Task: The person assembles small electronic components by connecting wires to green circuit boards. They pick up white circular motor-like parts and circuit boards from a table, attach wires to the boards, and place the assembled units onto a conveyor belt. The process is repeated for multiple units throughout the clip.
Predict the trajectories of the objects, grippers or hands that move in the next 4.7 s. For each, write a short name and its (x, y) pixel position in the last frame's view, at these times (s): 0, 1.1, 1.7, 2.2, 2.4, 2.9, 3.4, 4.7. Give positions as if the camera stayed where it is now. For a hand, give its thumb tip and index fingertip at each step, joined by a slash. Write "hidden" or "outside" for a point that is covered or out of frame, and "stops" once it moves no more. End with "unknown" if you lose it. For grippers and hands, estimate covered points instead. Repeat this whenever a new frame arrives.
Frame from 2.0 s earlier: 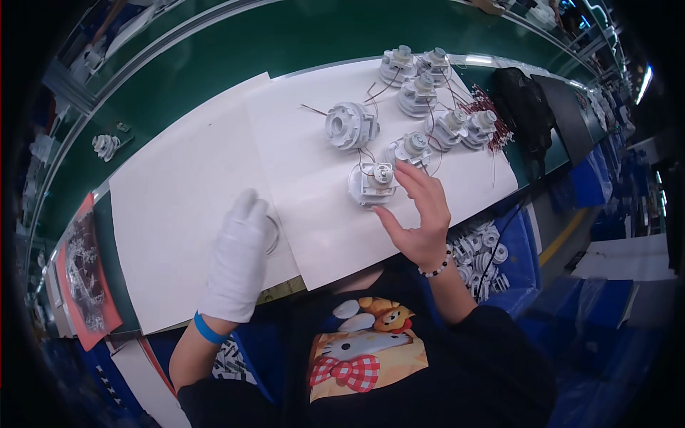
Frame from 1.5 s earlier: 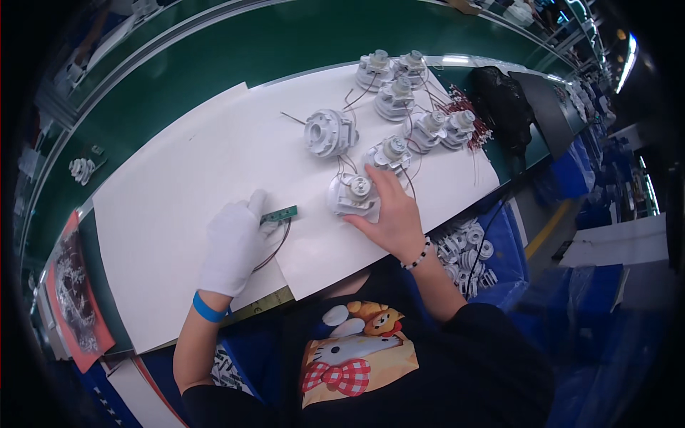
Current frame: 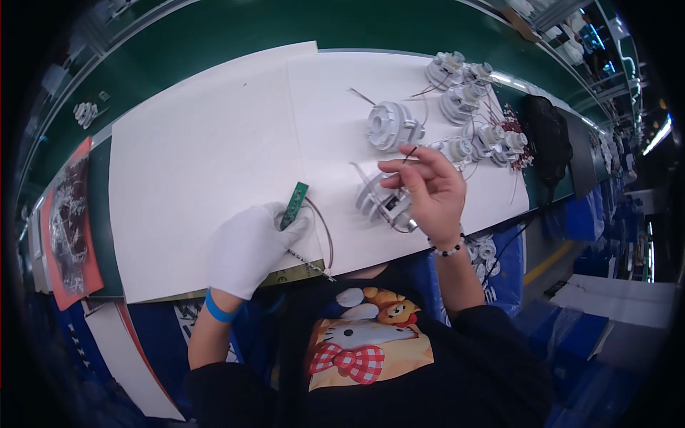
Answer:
wired pair of green circuit boards: (300, 225) (314, 246) (330, 252) (320, 264) (316, 258) (293, 255) (307, 243) (347, 226)
left hand: (304, 220)/(281, 223) (320, 213)/(318, 235) (327, 230)/(319, 241) (323, 227)/(316, 243) (311, 243)/(312, 252) (280, 257)/(280, 250) (292, 220)/(294, 219) (350, 187)/(352, 211)
right hand: (400, 169)/(400, 150) (360, 213)/(356, 209) (353, 220)/(356, 223) (345, 226)/(350, 229) (343, 232)/(351, 227) (329, 248)/(332, 234) (395, 222)/(425, 189) (376, 234)/(373, 224)

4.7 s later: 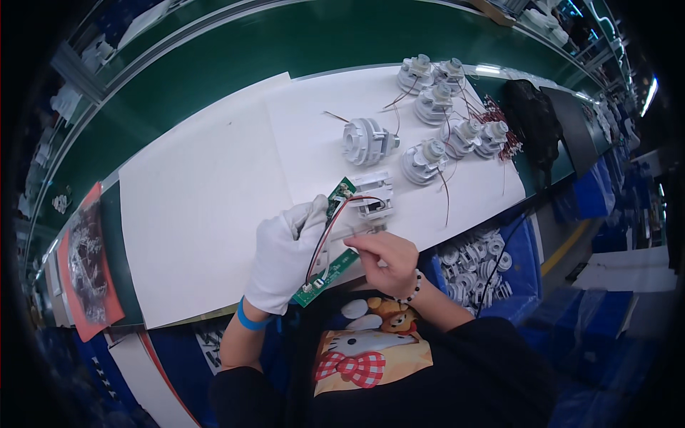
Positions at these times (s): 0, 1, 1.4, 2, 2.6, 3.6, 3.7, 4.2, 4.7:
wired pair of green circuit boards: (326, 241) (333, 259) (335, 262) (340, 277) (344, 275) (355, 296) (354, 296) (293, 218) hidden
white round motor assembly: (371, 196) (371, 196) (371, 196) (371, 196) (371, 196) (371, 196) (371, 196) (363, 210) (336, 162)
left hand: (323, 205)/(331, 226) (318, 260)/(311, 265) (319, 260)/(312, 266) (325, 266)/(313, 265) (317, 262)/(311, 266) (327, 288)/(328, 276) (319, 272)/(324, 253) (375, 268)/(394, 242) (345, 168)/(337, 139)
right hand: (361, 245)/(353, 235) (360, 235)/(357, 235) (362, 240)/(357, 233) (365, 242)/(362, 237) (360, 238)/(359, 234) (362, 261)/(356, 251) (364, 255)/(352, 237) (395, 224)/(391, 198) (388, 231)/(381, 206)

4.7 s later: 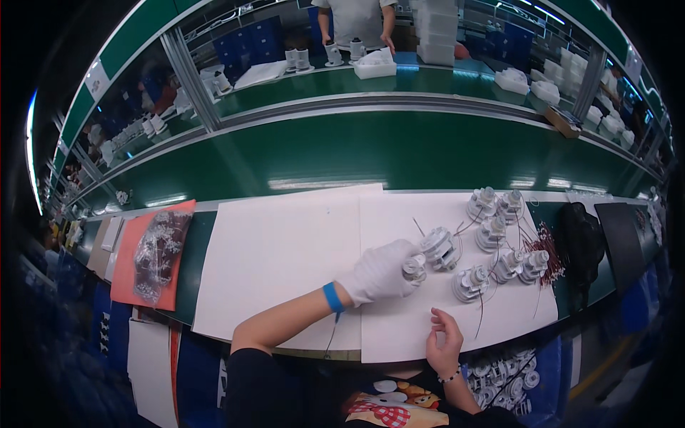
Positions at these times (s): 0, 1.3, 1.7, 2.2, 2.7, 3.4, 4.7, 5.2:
wired pair of green circuit boards: hidden (299, 142) (419, 116) (391, 151) (373, 147) stops
white round motor assembly: (412, 269) (300, 66) (437, 28) (423, 140) (344, 141) stops
empty white cardboard sheet: (284, 262) (284, 262) (284, 262) (284, 262) (284, 262) (300, 192) (84, 320) (145, 374)
left hand: (417, 275)/(417, 253) (292, 62)/(287, 57) (440, 18)/(431, 24) (435, 137)/(424, 130) (358, 140)/(349, 136) (233, 185)/(210, 185) (90, 381)/(92, 381) outside
right hand: (435, 332)/(436, 311) (428, 339)/(432, 330) (434, 332)/(436, 326) (425, 335)/(426, 331) (425, 336)/(427, 331) (434, 335)/(434, 330) (438, 323)/(438, 322) (356, 354)/(344, 346)

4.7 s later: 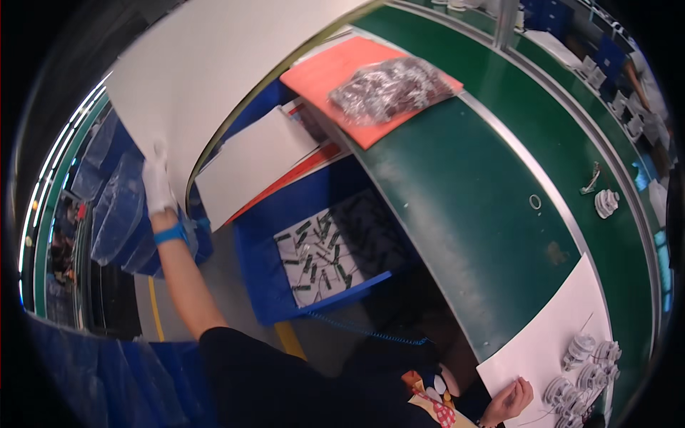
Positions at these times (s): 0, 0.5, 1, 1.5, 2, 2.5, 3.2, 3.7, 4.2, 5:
empty white cardboard sheet: (214, 75) (230, 164) (246, 166) (258, 166) (262, 156) stops
left hand: (158, 138)/(161, 138) (179, 210)/(182, 216) (209, 191)/(193, 197) (257, 199)/(274, 207) (256, 191)/(262, 194) (249, 203)/(238, 208) (303, 260)/(295, 259) (307, 262)/(296, 256) (312, 249)/(305, 235) (351, 279)/(340, 266)
right hand: (516, 383)/(518, 382) (473, 354)/(478, 342) (413, 224)/(405, 193) (424, 190)/(418, 163) (413, 190)/(409, 164) (402, 185)/(403, 164) (403, 181)/(402, 156) (376, 220)/(393, 168) (423, 216)/(423, 212) (368, 229)/(368, 227)

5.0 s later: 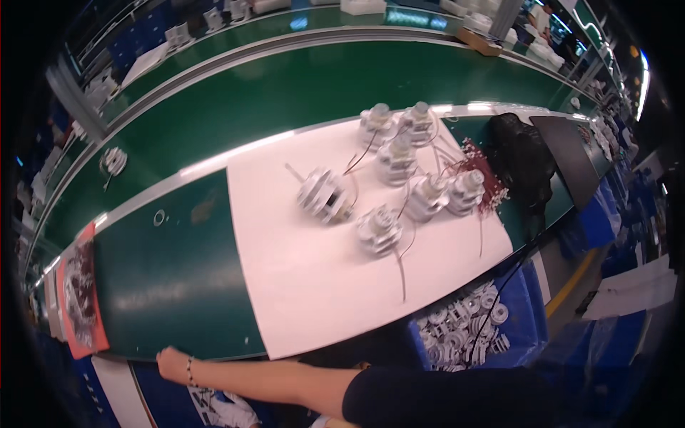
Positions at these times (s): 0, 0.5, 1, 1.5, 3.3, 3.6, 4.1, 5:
white sheet loaded with circuit boards: (214, 407) (214, 407) (214, 407) (209, 385) (214, 389) (210, 393) (191, 407) (180, 427)
left hand: (226, 392)/(215, 394) (233, 398)/(200, 400) outside outside (249, 412)/(257, 410) (241, 412)/(247, 412) outside/(228, 427) outside
right hand: (171, 370)/(171, 368) (194, 390)/(193, 387) (216, 342)/(214, 334) (229, 329)/(223, 320) (220, 316)/(220, 314) (219, 316)/(219, 314) (198, 334)/(199, 331) (163, 339)/(165, 338)

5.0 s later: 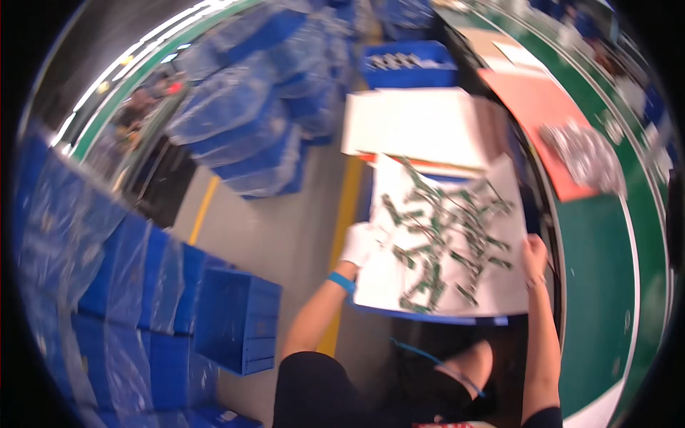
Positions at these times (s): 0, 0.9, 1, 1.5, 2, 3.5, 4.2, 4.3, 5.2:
white sheet loaded with circuit boards: (444, 238) (498, 300) (511, 310) (530, 368) (550, 328) hidden (625, 377) (627, 375) (632, 369)
left hand: (376, 227)/(381, 233) (375, 210)/(377, 204) (365, 197)/(375, 190) (465, 176)/(458, 176) (513, 203)/(501, 196) (542, 410)/(563, 416) (579, 358)/(573, 358) (584, 355)/(575, 355) (533, 412)/(544, 411)
right hand: (522, 239)/(522, 241) (625, 263)/(620, 263) (635, 282)/(629, 274) (634, 366)/(632, 362) (568, 401)/(567, 403) (593, 385)/(586, 386) (539, 399)/(544, 399) (544, 398)/(545, 401) (564, 407)/(561, 418)

